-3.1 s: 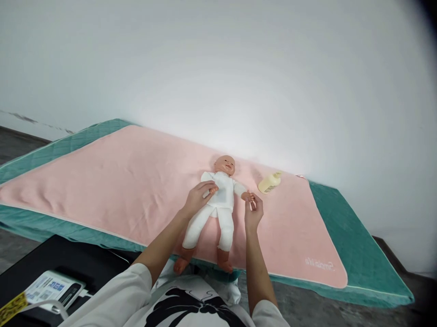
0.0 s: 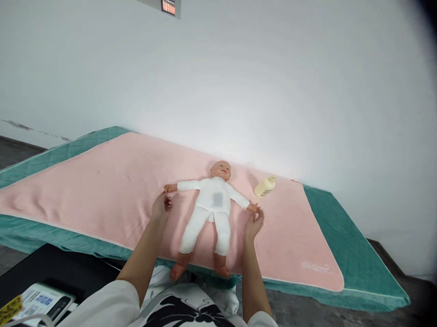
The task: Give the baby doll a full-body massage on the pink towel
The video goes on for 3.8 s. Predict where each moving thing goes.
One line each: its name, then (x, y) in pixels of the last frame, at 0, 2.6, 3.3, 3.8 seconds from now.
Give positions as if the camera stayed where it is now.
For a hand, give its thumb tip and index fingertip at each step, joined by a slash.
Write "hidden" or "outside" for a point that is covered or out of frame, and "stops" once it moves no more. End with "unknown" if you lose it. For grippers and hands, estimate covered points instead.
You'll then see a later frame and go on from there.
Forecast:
left hand: (169, 194)/(168, 190) (200, 166)/(191, 157) (179, 200)/(176, 192) (178, 206)/(176, 205)
right hand: (254, 214)/(260, 209) (247, 180)/(254, 174) (240, 214)/(248, 205) (235, 220)/(243, 210)

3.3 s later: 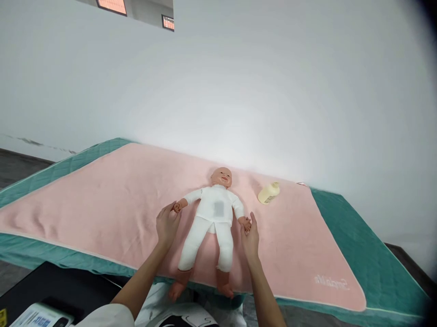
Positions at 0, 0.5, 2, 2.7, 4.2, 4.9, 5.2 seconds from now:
left hand: (178, 211)/(176, 203) (178, 217)/(177, 215) (206, 175)/(201, 163) (205, 179)/(201, 171) (183, 219)/(187, 216) (182, 204)/(177, 196) (189, 186)/(180, 176)
right hand: (244, 223)/(252, 213) (239, 230)/(246, 218) (238, 182)/(245, 176) (237, 188)/(241, 182) (243, 230)/(248, 221) (250, 221)/(255, 215) (253, 202)/(258, 196)

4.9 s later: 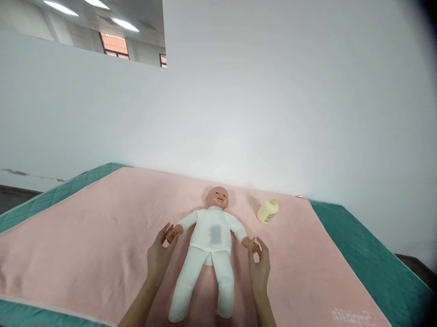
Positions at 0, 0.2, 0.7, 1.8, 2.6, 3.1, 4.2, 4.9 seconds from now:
left hand: (175, 234)/(170, 224) (183, 212)/(173, 201) (200, 194)/(194, 183) (198, 191)/(195, 186) (177, 238)/(172, 230) (178, 246)/(179, 242) (201, 192)/(198, 184) (200, 200)/(196, 191)
right hand: (251, 247)/(256, 239) (253, 224)/(258, 217) (237, 201)/(239, 199) unknown

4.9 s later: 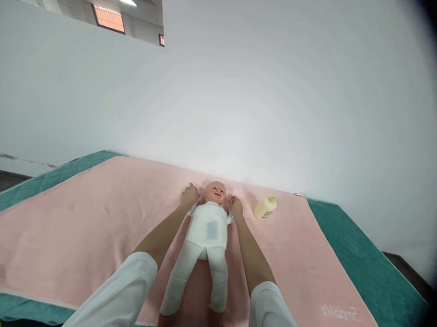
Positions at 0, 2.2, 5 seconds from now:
left hand: (197, 194)/(193, 185) (151, 215)/(154, 218) (158, 326)/(166, 286)

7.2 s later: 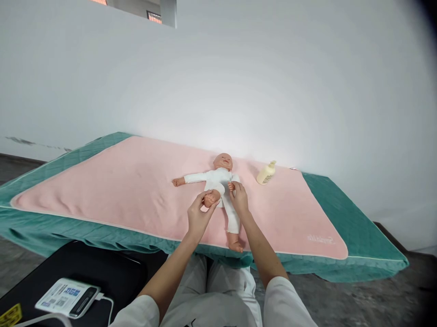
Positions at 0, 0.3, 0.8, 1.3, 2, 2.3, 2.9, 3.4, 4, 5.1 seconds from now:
left hand: (216, 202)/(210, 193) (210, 215)/(204, 204) (204, 240)/(201, 225) (199, 247)/(193, 234) (196, 238)/(186, 229) (206, 220)/(198, 211) (221, 203)/(214, 192) (218, 206)/(211, 196) (203, 225)/(197, 216) (197, 237)/(193, 229)
right hand: (232, 189)/(230, 183) (244, 185)/(245, 181) (260, 189)/(257, 194) (260, 191)/(258, 196) (256, 187)/(257, 187) (243, 185)/(244, 180) (232, 190)/(230, 184) (241, 189)/(242, 183) (261, 189)/(259, 191) unknown

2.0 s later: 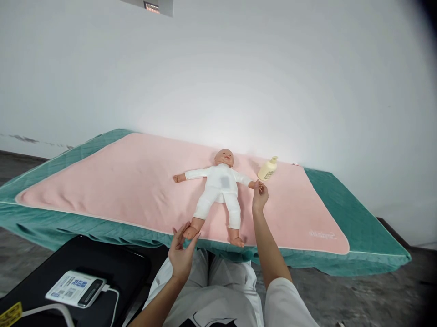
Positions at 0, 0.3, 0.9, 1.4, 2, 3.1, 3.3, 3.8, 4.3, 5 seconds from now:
left hand: (197, 234)/(188, 224) (206, 215)/(198, 207) (222, 199)/(214, 188) (218, 202)/(211, 192) (204, 221)/(198, 212) (198, 233)/(194, 225) (197, 229)/(192, 221) (205, 206)/(200, 197) (217, 195)/(212, 186) (211, 202)/(207, 192)
right hand: (257, 183)/(258, 183) (244, 181)/(245, 176) (233, 186)/(231, 180) (242, 185)/(242, 179) (262, 185)/(261, 187) unknown

